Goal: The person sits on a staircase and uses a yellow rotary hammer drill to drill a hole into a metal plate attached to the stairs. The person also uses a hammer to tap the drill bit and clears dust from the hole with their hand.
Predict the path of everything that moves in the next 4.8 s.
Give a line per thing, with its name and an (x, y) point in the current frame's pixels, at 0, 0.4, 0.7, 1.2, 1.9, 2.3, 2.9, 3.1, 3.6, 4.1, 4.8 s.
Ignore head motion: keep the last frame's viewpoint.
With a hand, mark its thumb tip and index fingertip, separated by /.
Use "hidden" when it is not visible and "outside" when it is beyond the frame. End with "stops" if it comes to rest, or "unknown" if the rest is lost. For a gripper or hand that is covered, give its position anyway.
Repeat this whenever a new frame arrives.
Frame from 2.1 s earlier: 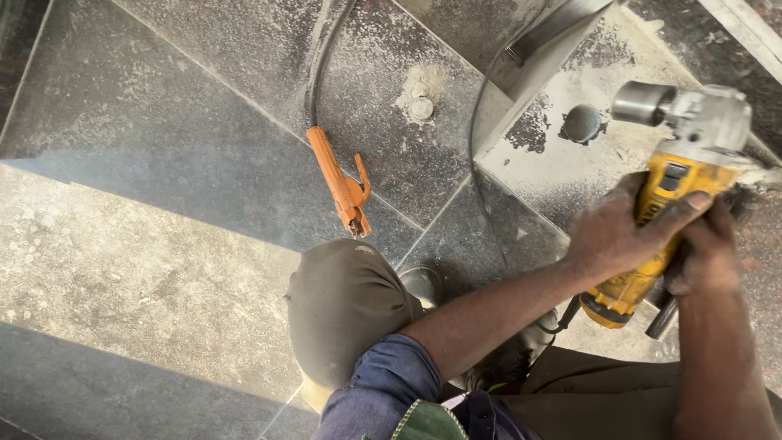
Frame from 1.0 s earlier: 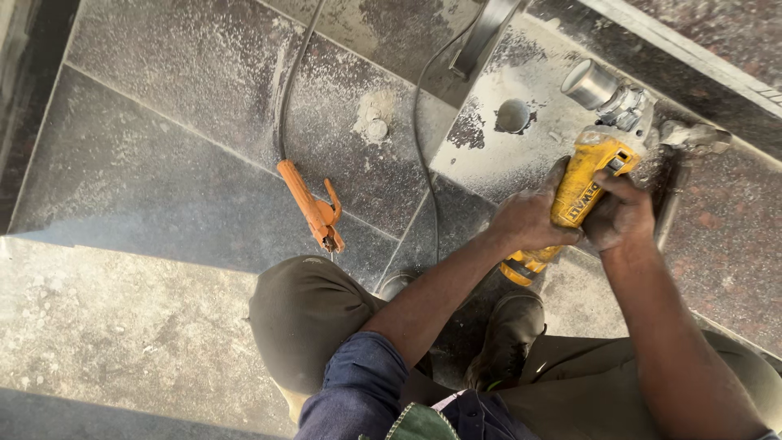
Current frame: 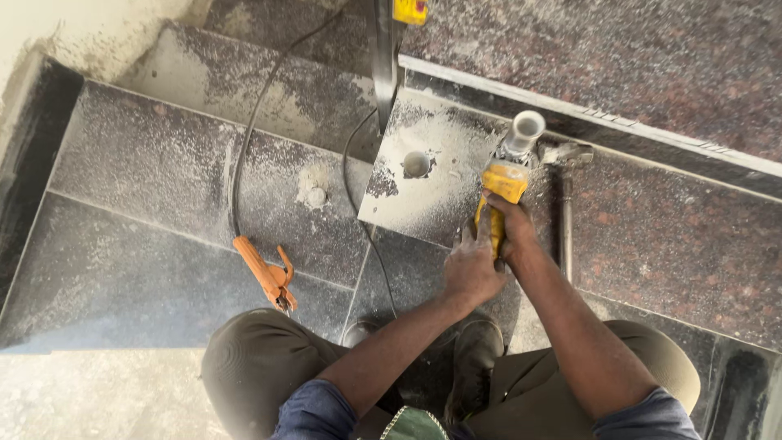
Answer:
yellow DeWalt grinder with core drill bit: (502, 196) (499, 192) (502, 200) (504, 193) (472, 205) (471, 206) (469, 210) (469, 210) (461, 205) (459, 203) (475, 201)
left hand: (503, 272)/(478, 218) (496, 266)/(479, 211) (504, 256)/(478, 200) (505, 256)/(477, 202) (459, 197)/(454, 199) (458, 196)/(460, 206) (453, 196)/(456, 209) (454, 196)/(459, 209) (449, 190)/(448, 207) (443, 186)/(450, 198) (457, 195)/(450, 194)
right hand: (488, 194)/(492, 193) (489, 197)/(493, 192) (521, 181)/(499, 182) (533, 173)/(511, 168) (458, 212)/(469, 176) (460, 216)/(466, 184) (456, 214)/(465, 184) (457, 214)/(466, 185) (452, 204)/(462, 183) (446, 200)/(458, 179) (463, 204)/(472, 174)

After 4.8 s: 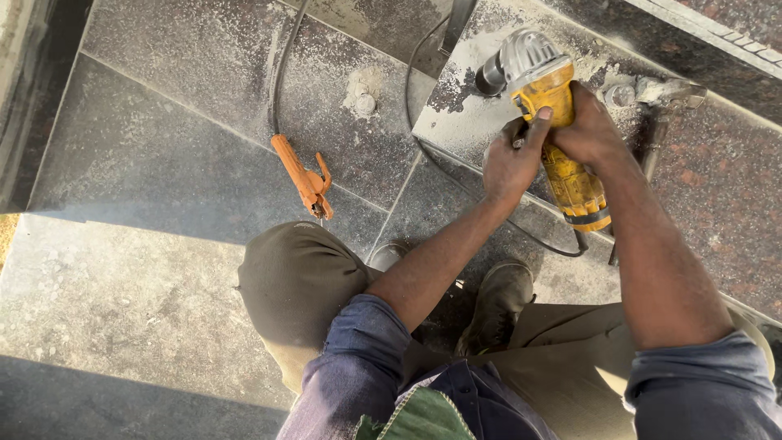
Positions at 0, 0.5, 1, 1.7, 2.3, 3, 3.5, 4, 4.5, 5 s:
yellow DeWalt grinder with core drill bit: (557, 132) (731, 143) (724, 257) (749, 271) (729, 276) (726, 281) (734, 273) (735, 275) (734, 264) (734, 264)
left hand: (544, 118)/(526, 123) (665, 243)/(658, 138) (630, 305)/(661, 242) (660, 316)/(664, 286) (499, 149)/(489, 104) (501, 150)/(480, 104) (505, 143)/(485, 100) (498, 146)/(476, 105) (467, 96)/(454, 88) (373, 118)/(376, 91)
right hand: (542, 134)/(559, 102) (771, 124)/(761, 101) (723, 259)/(711, 229) (718, 260)/(722, 258) (711, 274)/(748, 273) (705, 282)/(756, 280) (706, 277)/(753, 270) (705, 276)/(750, 275) (751, 279)/(773, 292) (737, 242)/(772, 236)

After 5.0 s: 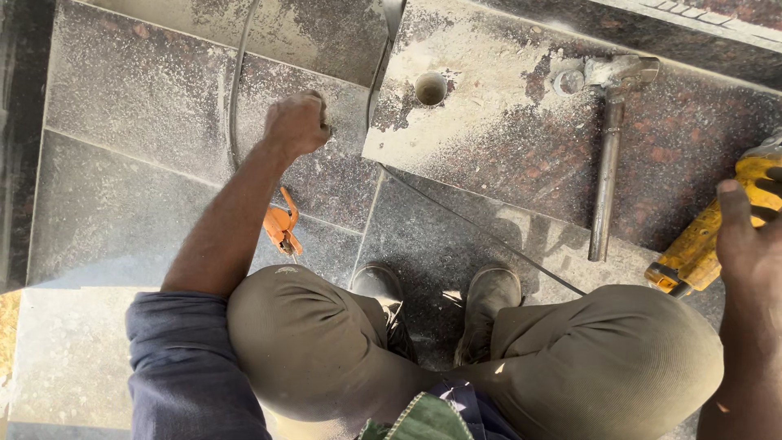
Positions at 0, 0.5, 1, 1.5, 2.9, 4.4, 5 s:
left hand: (324, 137)/(322, 109) (422, 157)/(415, 101) (450, 128)/(412, 91) (452, 115)/(410, 106) (424, 146)/(408, 90) (332, 106)/(377, 104) (319, 95)/(373, 97)
right hand: (728, 196)/(770, 182) (569, 182)/(620, 131) (557, 186)/(604, 141) (559, 188)/(603, 146) (576, 177)/(611, 143) (576, 176)/(631, 119) (454, 262)/(460, 214)

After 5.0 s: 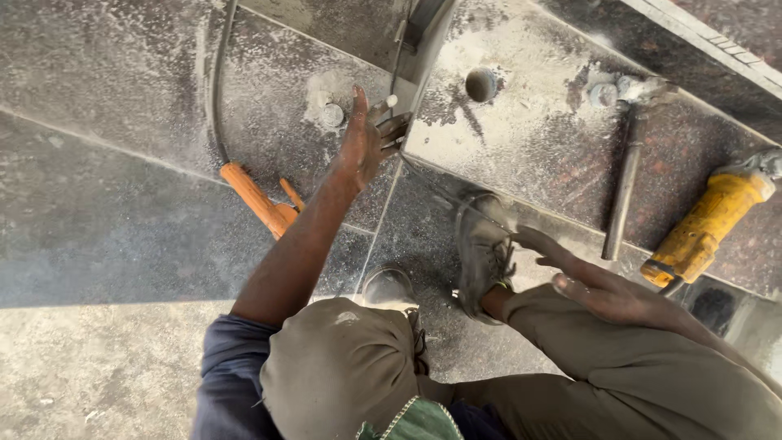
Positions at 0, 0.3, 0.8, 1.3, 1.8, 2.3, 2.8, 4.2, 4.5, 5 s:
left hand: (354, 94)/(388, 104) (384, 72)/(392, 91) (346, 36)/(307, 10) (321, 84)/(286, 56) (314, 83)/(285, 83) (328, 91)/(304, 79) (338, 93)/(318, 74) (293, 120)/(263, 110) (291, 137)/(259, 123) (280, 140)/(251, 114)
right hand: (559, 285)/(528, 236) (509, 318)/(476, 263) (515, 134)/(475, 107) (500, 124)/(477, 101) (507, 125)/(500, 105) (504, 116)/(504, 98) (489, 125)/(491, 102) (464, 104)/(489, 117) (470, 109)/(482, 116) (472, 117)/(473, 105)

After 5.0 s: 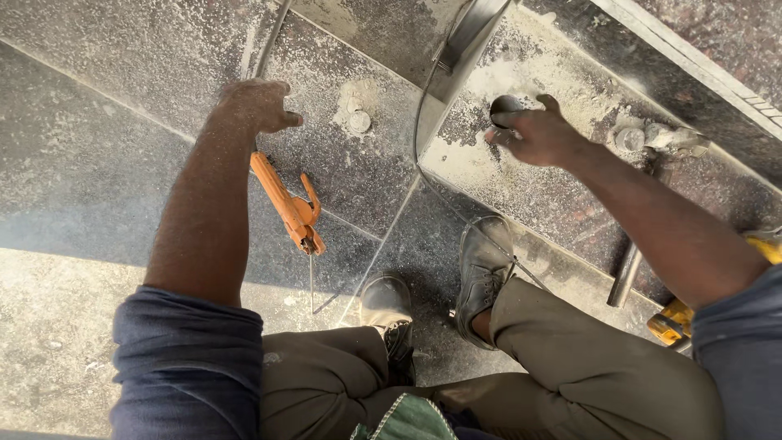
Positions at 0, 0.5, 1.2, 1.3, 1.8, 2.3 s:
left hand: (303, 123)/(282, 95) (301, 125)/(280, 97) (300, 139)/(283, 99) (309, 135)/(291, 95) (351, 126)/(336, 86) (341, 111)/(324, 85)
right hand: (492, 136)/(497, 125) (466, 121)/(499, 145) (482, 123)/(489, 144) (502, 105)/(501, 124) (516, 142)/(525, 117) (552, 253)/(585, 220)

